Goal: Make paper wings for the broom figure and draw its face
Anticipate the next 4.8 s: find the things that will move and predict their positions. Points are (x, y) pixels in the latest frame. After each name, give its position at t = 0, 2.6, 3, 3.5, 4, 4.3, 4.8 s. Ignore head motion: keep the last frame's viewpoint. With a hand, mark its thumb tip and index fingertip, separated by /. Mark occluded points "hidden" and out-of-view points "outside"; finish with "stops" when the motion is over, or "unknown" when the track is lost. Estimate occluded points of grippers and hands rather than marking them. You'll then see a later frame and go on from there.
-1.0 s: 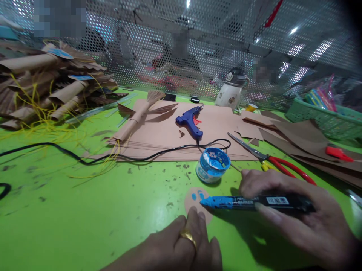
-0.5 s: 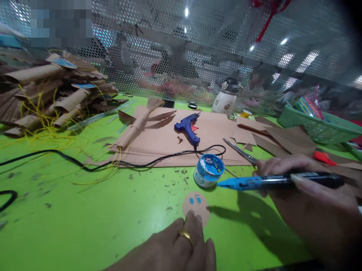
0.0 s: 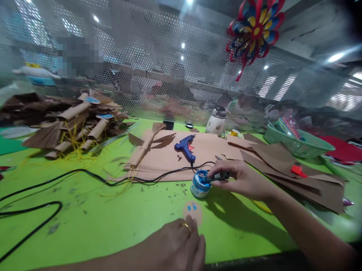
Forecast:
black marker with blue paint-covered tip: (217, 177) (235, 186) (230, 196) (225, 198) stops
left hand: (197, 257)/(204, 240) (197, 252)/(203, 239) (190, 252)/(204, 241) (192, 250)/(203, 240) (192, 250)/(203, 239) (190, 252)/(202, 241) (191, 254)/(203, 241)
right hand: (215, 183)/(209, 179) (233, 183)/(229, 183) (227, 196)/(226, 196) (222, 199)/(222, 198) (221, 201)/(220, 199) stops

